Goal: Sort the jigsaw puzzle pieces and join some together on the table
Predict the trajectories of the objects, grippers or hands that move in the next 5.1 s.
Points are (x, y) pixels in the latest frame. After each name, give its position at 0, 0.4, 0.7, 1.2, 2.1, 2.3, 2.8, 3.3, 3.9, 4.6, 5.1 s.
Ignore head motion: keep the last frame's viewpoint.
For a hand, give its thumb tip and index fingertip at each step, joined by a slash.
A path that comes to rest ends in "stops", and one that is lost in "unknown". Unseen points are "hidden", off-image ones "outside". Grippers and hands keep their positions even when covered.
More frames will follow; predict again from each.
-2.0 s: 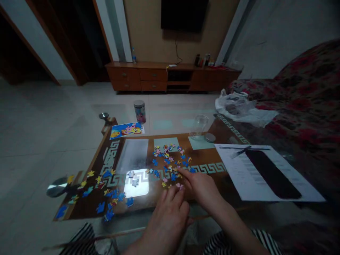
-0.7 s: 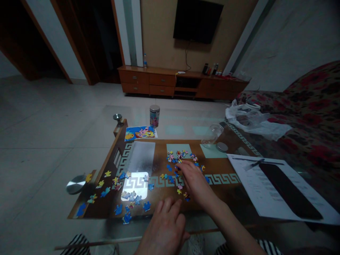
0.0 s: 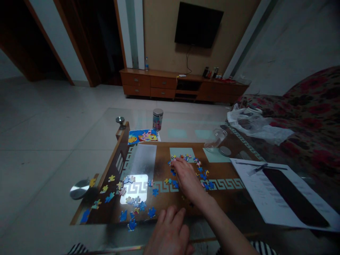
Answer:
left hand: (192, 248)/(185, 230) (187, 244)/(181, 233) (185, 242)/(180, 235) (185, 242)/(180, 236) (185, 247)/(179, 240) (184, 249)/(180, 241) (181, 249)/(183, 242) (183, 250)/(184, 242) (186, 254)/(184, 245) outside/(186, 247) outside/(187, 248)
right hand: (178, 171)/(170, 165) (193, 162)/(185, 156) (213, 161)/(205, 150) (206, 168)/(193, 156) (218, 177)/(202, 164) (217, 181)/(200, 170) (217, 182)/(217, 181) (206, 185)/(211, 183) (206, 189)/(210, 187) (195, 190)/(199, 189) (195, 202)/(199, 200)

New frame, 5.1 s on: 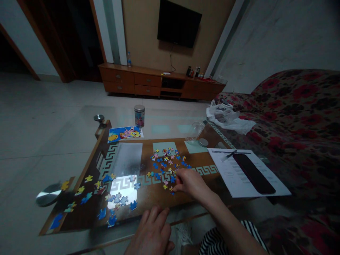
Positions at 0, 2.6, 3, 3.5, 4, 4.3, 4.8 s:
small cylindrical puzzle tin: (139, 116) (139, 116) (139, 115) (143, 116) (137, 125) stops
cartoon reference picture card: (125, 133) (125, 133) (125, 133) (124, 139) (123, 143) stops
left hand: (169, 240)/(168, 230) (157, 211)/(154, 212) (134, 154)/(135, 143) (135, 152)/(133, 141) (132, 161)/(130, 150) (127, 158)/(126, 149) (91, 163)/(98, 160)
right hand: (175, 189)/(179, 186) (128, 176)/(123, 177) (138, 118)/(136, 103) (140, 114)/(140, 103) (135, 126)/(131, 112) (137, 128)/(133, 112) (140, 131)/(136, 129)

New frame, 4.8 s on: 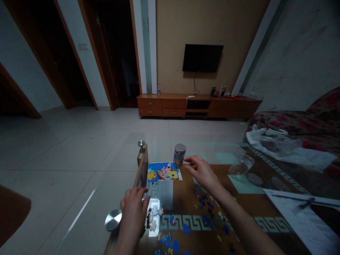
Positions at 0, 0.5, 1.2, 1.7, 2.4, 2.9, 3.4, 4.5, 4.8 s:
left hand: (145, 195)/(148, 191) (132, 193)/(134, 195) (119, 216)/(125, 208) (126, 208)/(133, 209) (124, 214)/(127, 210) (120, 217)/(124, 212) (119, 218)/(123, 216) (125, 216)/(131, 211) (127, 212)/(132, 212)
right hand: (186, 166)/(182, 163) (188, 192)/(184, 194) (162, 222)/(151, 215) (161, 219)/(154, 211) (167, 208)/(162, 213) (167, 207)/(160, 208) (167, 207)/(160, 209) (179, 196)/(175, 195) (180, 199)/(176, 199)

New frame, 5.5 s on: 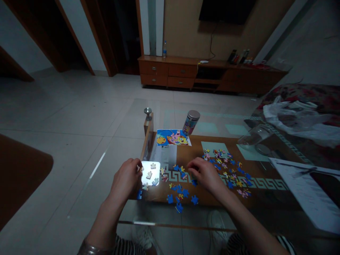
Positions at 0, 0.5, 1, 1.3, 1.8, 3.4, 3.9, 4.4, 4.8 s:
right hand: (191, 168)/(188, 170) (194, 170)/(191, 171) (194, 181)/(191, 184) (185, 200)/(183, 206) (183, 204)/(178, 206) (178, 185)/(174, 187) stops

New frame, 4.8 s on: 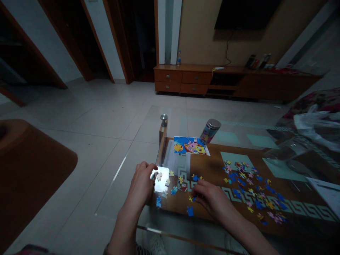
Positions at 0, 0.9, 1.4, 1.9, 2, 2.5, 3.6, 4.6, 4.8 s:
right hand: (198, 197)/(193, 199) (198, 197)/(194, 199) (198, 196)/(195, 198) (181, 172)/(175, 171) (183, 171)/(178, 171) (184, 181)/(181, 179) (187, 183)/(181, 181) (189, 181)/(185, 182) (191, 183)/(187, 184)

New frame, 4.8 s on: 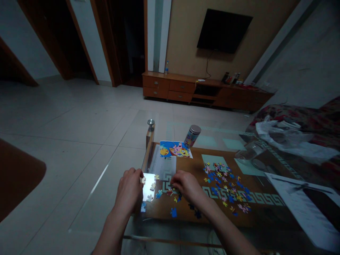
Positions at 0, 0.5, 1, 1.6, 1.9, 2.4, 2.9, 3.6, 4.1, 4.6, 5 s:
blue puzzle piece: hidden (198, 214) (198, 214) (198, 214) (198, 214) (198, 214) (197, 215) (182, 220) stops
blue puzzle piece: (174, 212) (174, 212) (174, 212) (174, 212) (174, 212) (174, 212) (174, 212) (178, 219) (178, 219) (180, 221) hidden
left hand: (138, 182)/(142, 179) (137, 182)/(141, 179) (160, 190)/(164, 191) (169, 215)/(174, 203) (172, 211)/(178, 213) (161, 214)/(169, 204) (167, 218)/(174, 210) (169, 215)/(175, 215) (171, 215)/(177, 212) (174, 214)/(179, 215) (174, 214)/(180, 215)
right hand: (175, 184)/(171, 186) (182, 178)/(178, 180) (190, 186)/(186, 188) (200, 194)/(197, 199) (201, 195)/(198, 199) (203, 196)/(201, 201) (203, 217)/(197, 211) (186, 223)/(183, 223) (190, 223)/(183, 220) (191, 224)/(183, 221) (191, 223)/(185, 223)

